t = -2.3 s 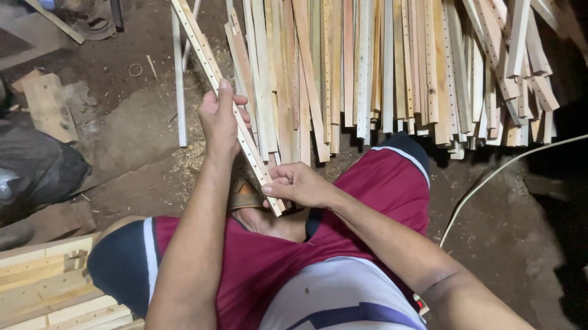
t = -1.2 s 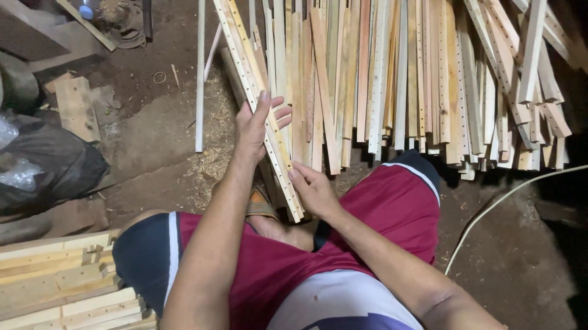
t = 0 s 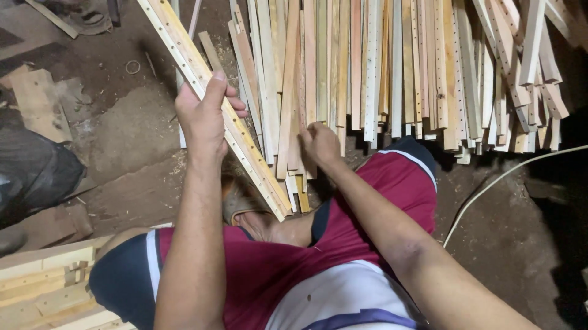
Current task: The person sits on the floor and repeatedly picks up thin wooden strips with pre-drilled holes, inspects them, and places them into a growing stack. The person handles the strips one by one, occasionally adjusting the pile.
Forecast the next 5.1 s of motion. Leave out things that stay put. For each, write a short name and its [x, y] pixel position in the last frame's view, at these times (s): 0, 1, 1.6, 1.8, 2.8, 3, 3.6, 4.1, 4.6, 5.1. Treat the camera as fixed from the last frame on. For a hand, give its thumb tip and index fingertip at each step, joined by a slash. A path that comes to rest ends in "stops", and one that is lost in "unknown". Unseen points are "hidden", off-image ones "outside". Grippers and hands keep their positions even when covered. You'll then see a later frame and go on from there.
bundle of drilled wooden strips: [211, 96] [226, 102] [225, 101] [235, 104] [227, 100] [230, 100] [245, 99] [234, 104] stops
pinkish wooden strip: hidden hidden [340, 56] [335, 41] hidden hidden hidden hidden hidden hidden
tan wooden strip: hidden hidden hidden hidden hidden hidden hidden hidden [337, 72] [296, 81]
left hand: [220, 74]/[217, 80] [235, 73]/[223, 82] [234, 78]/[231, 86] [246, 83]/[242, 90] [238, 89]/[222, 88] [243, 92]/[229, 91] [269, 96]/[253, 86] [252, 94]/[233, 87] stops
right hand: [300, 133]/[306, 133] [321, 143]/[317, 155] [345, 119]/[340, 130] [332, 96]/[348, 100] [310, 135]/[330, 130] [325, 139]/[326, 140] [293, 190]/[283, 173] [328, 156]/[337, 142] [339, 149]/[338, 157] [298, 136]/[298, 140]

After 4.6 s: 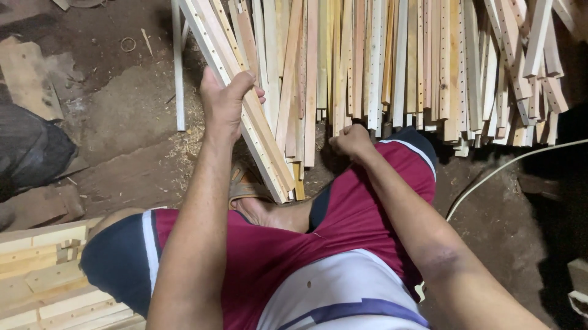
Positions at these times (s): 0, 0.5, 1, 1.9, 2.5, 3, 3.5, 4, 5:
bundle of drilled wooden strips: [232, 87] [236, 86] [240, 89] [239, 90] [243, 83] [240, 75] stops
tan wooden strip: [340, 60] [298, 67] hidden hidden hidden hidden hidden hidden hidden
yellow drilled wooden strip: hidden hidden hidden [338, 55] [319, 44] hidden hidden hidden hidden
left hand: [251, 77]/[234, 66] [255, 74]/[237, 65] [259, 78]/[240, 67] [260, 82]/[242, 72] [262, 83]/[245, 72] [247, 76]/[239, 76] [259, 78]/[237, 78] [266, 70]/[259, 71] [262, 70]/[253, 72]
right hand: [338, 139]/[337, 147] [298, 124]/[297, 127] [328, 129]/[331, 128] [320, 124]/[322, 130] [316, 116]/[312, 120] [298, 189]/[300, 187] [272, 182]/[284, 117] [275, 196]/[293, 121] [283, 191]/[291, 137]

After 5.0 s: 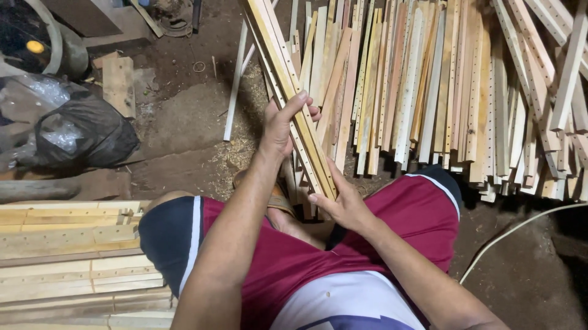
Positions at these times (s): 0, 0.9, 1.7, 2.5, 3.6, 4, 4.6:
bundle of drilled wooden strips: [290, 96] [294, 99] [252, 103] [292, 78] [346, 111] [293, 82] [224, 48]
left hand: [307, 94]/[298, 96] [309, 92]/[304, 90] [248, 56]/[250, 65] [323, 94]/[310, 83] [385, 97]/[378, 79] [311, 44]/[306, 31] [308, 112]/[294, 130]
right hand: [308, 200]/[322, 153] [315, 205]/[323, 163] [370, 160]/[334, 165] [354, 182]/[356, 179] outside [344, 129]/[346, 79] [341, 137]/[348, 118]

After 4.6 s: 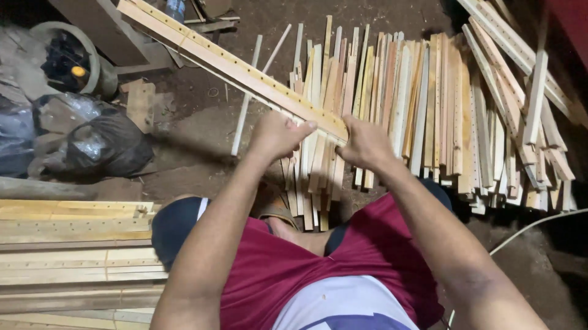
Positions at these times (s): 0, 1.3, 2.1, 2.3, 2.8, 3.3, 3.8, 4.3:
bundle of drilled wooden strips: [239, 75] [304, 112] [331, 112] [336, 120] [317, 113] [343, 111] [263, 61] [92, 192]
left hand: [308, 128]/[296, 143] [322, 112]/[315, 94] [358, 132]/[354, 117] [341, 141]/[356, 109] [325, 123]/[340, 93] [352, 135]/[354, 100] [289, 24]/[284, 41] [14, 169]/[72, 166]
right hand: [338, 152]/[344, 135] [351, 169]/[351, 172] [386, 104]/[380, 112] [427, 70]/[411, 68] [417, 85]/[438, 100] outside [289, 188]/[291, 151] [231, 228]/[197, 196]

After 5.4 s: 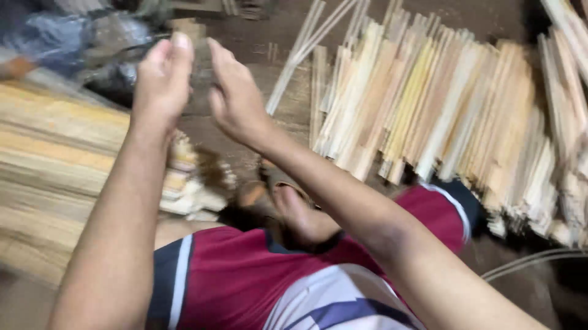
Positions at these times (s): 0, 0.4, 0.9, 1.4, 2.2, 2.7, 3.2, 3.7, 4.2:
second bundle of drilled wooden strips: hidden hidden [340, 99] [354, 98] [334, 92] [344, 84] [337, 80] [347, 83] [351, 89]
pinkish drilled wooden strip: hidden hidden hidden [388, 83] [383, 102] hidden hidden hidden hidden
pale wooden strip: hidden hidden hidden hidden hidden hidden [427, 90] [434, 79] hidden
left hand: [181, 36]/[188, 59] [299, 17]/[303, 35] [349, 89]/[343, 95] [363, 94]/[360, 101] [343, 85]/[335, 93] [351, 68]/[345, 84] [356, 53]/[347, 65] [369, 65]/[356, 78] [369, 86]/[357, 85]
right hand: [218, 90]/[210, 42] [307, 130]/[305, 115] [342, 146]/[349, 152] [345, 150]/[348, 155] [363, 154]/[369, 158] [336, 135]/[346, 116] [366, 164]/[377, 171] [399, 139]/[403, 145] [343, 160]/[341, 151]

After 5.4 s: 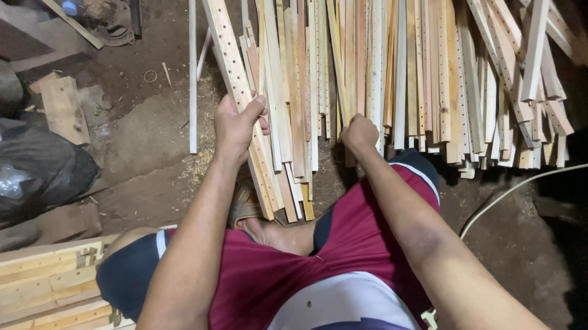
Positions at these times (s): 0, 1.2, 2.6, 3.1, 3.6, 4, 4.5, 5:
second bundle of drilled wooden strips: [244, 105] [249, 106] [249, 111] [252, 111] [256, 110] [257, 108] [231, 109] [234, 109]
yellowish wooden strip: [337, 60] [305, 77] hidden hidden hidden hidden hidden hidden
left hand: [261, 99]/[252, 94] [266, 99]/[258, 97] [266, 112]/[257, 101] [268, 110]/[259, 100] [269, 114]/[261, 103] [269, 112]/[259, 103] [250, 109]/[237, 104] [248, 107]/[236, 102]
right hand: [344, 130]/[351, 129] [315, 145]/[312, 146] [337, 140]/[341, 143] [342, 130]/[347, 132] [342, 129]/[347, 130] [334, 128]/[334, 127] [282, 155]/[282, 155] [298, 143]/[301, 143]

